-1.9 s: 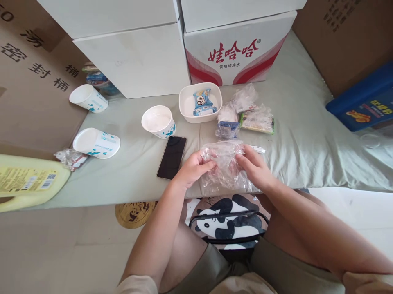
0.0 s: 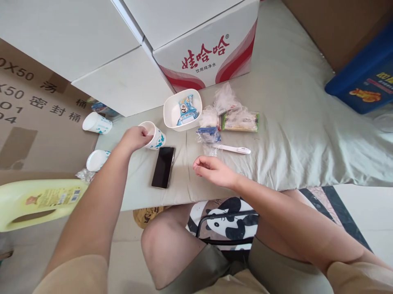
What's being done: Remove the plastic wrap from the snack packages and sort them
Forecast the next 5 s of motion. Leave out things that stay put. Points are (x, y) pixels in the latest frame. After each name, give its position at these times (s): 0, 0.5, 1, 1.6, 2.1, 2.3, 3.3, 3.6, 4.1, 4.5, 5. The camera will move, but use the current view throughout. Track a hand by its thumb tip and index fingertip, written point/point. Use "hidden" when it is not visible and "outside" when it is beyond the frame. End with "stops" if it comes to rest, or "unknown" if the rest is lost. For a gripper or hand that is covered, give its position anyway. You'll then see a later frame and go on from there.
dark blue snack packets: (209, 135) (209, 135) (199, 131) (189, 158) (199, 168) (203, 167) (202, 161) (196, 156) (185, 152) (189, 153) (190, 153)
clear plastic wrap: (209, 139) (209, 139) (206, 134) (200, 172) (203, 167) (206, 169) (204, 163) (199, 158) (187, 152) (192, 154) (192, 154)
white utility knife: (232, 149) (232, 149) (232, 149) (232, 149) (232, 149) (232, 149) (232, 149) (232, 149) (218, 146) (205, 159) (205, 161)
left hand: (153, 133)/(142, 134) (160, 120)/(154, 118) (203, 136)/(196, 128) (191, 159)/(192, 152) (195, 162)/(205, 159) (201, 173)/(208, 158) (190, 160)/(192, 150) (197, 162)/(191, 147) (188, 156)/(178, 145) (196, 159)/(183, 146) (195, 160)/(182, 146)
right hand: (194, 170)/(196, 172) (200, 161)/(202, 165) (212, 151)/(214, 157) (201, 175)/(196, 166) (202, 164)/(204, 157) (205, 168)/(201, 153) (206, 160)/(205, 153) (210, 156)/(210, 151) (219, 152)/(216, 150) (206, 164)/(203, 161) (208, 165)/(208, 164)

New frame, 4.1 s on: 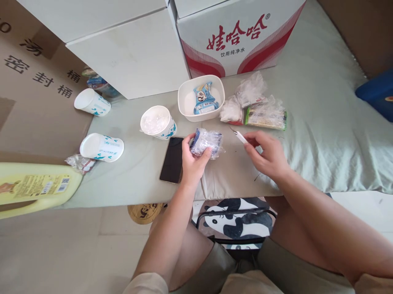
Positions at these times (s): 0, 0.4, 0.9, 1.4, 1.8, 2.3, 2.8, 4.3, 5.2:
clear plastic wrap: (208, 144) (212, 146) (212, 146) (214, 149) (214, 151) (212, 151) (210, 150) (209, 149) (202, 148)
white utility knife: (243, 140) (230, 153) (229, 155) (227, 156) (227, 156) (226, 156) (226, 156) (228, 157) (240, 145)
left hand: (212, 148)/(196, 135) (219, 152)/(202, 136) (216, 153)/(201, 137) (215, 155)/(201, 138) (213, 152)/(201, 140) (214, 151)/(199, 140) (214, 151)/(196, 140) (215, 153)/(196, 140) (207, 152)/(188, 139)
right hand: (245, 146)/(240, 144) (233, 158)/(227, 155) (233, 160)/(231, 159) (232, 159)/(231, 159) (233, 160)/(230, 160) (232, 161)/(230, 160) (232, 161)/(230, 160) (232, 162)/(231, 161) (243, 147)/(241, 146)

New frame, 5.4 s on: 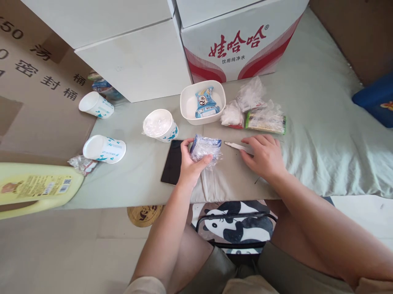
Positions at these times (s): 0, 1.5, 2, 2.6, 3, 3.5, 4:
dark blue snack packets: (206, 149) (212, 155) (213, 151) (212, 151) (216, 152) (225, 155) (235, 150)
clear plastic wrap: (206, 152) (208, 154) (207, 150) (209, 155) (209, 151) (209, 161) (216, 169)
white utility knife: (239, 147) (250, 153) stops
left hand: (212, 156)/(194, 142) (197, 144)/(199, 146) (198, 143)/(197, 141) (199, 145)/(198, 143) (217, 159)/(204, 145) (221, 165)/(211, 145) (211, 162)/(207, 147)
right hand: (242, 150)/(241, 146) (244, 157)/(236, 161) (233, 163)/(229, 155) (230, 180)/(245, 189) (223, 184)/(229, 189) (224, 167)/(223, 149) (238, 156)/(236, 146)

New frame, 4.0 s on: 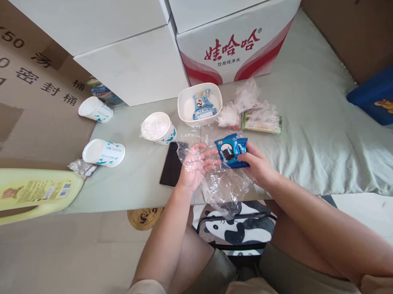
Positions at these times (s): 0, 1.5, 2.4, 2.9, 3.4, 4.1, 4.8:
dark blue snack packets: (232, 151) (240, 151) (215, 85) (214, 97) stops
clear plastic wrap: (214, 170) (187, 156) (157, 151) (153, 155) (180, 168) (237, 149) (233, 151)
left hand: (208, 163)/(204, 149) (169, 155)/(163, 155) (141, 150)/(140, 159) (139, 151)/(139, 161) (163, 150)/(171, 152) (216, 156)/(206, 137) (202, 149)/(200, 150)
right hand: (235, 157)/(233, 147) (249, 140)/(234, 138) (208, 93)/(216, 75) (201, 93)/(200, 85) (207, 162)/(211, 144) (266, 144)/(260, 137) (274, 137)/(271, 131)

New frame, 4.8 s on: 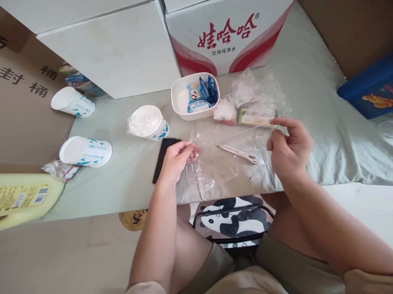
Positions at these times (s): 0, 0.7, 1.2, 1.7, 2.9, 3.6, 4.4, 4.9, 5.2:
clear plastic wrap: (230, 147) (214, 158) (217, 167) (231, 179) (212, 163) (214, 176) (213, 165) (220, 165) (222, 161)
left hand: (197, 145)/(195, 146) (180, 149)/(177, 141) (179, 152)/(172, 155) (185, 146)/(179, 147) (210, 154)/(212, 152) (200, 164)/(202, 159) (207, 158)/(204, 153) (211, 161)/(210, 153) (196, 152)/(197, 156)
right hand: (272, 132)/(269, 125) (255, 134)/(253, 132) (266, 130)/(269, 138) (270, 120)/(254, 130) (223, 160)/(222, 156) (237, 150)/(233, 164) (225, 155)/(225, 156) (227, 153)/(228, 155) (245, 144)/(237, 155)

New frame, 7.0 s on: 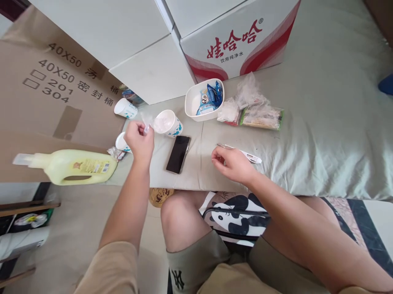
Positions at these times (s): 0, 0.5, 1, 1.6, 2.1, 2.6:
clear plastic wrap: (146, 121) hidden hidden hidden (365, 56) (365, 56)
wide paper cup with teal pattern: (168, 124) (168, 124) (168, 122) (335, 52) (355, 66) (355, 66)
left hand: (151, 128)/(146, 129) (175, 126)/(173, 124) (176, 129)/(171, 123) (299, 79)/(305, 77) (248, 145)/(240, 156) (223, 148)/(216, 159)
right hand: (215, 160)/(214, 162) (213, 159)/(212, 161) (214, 160)/(211, 162) (240, 155)/(237, 155) (274, 144)/(273, 149) (302, 100)/(313, 86)

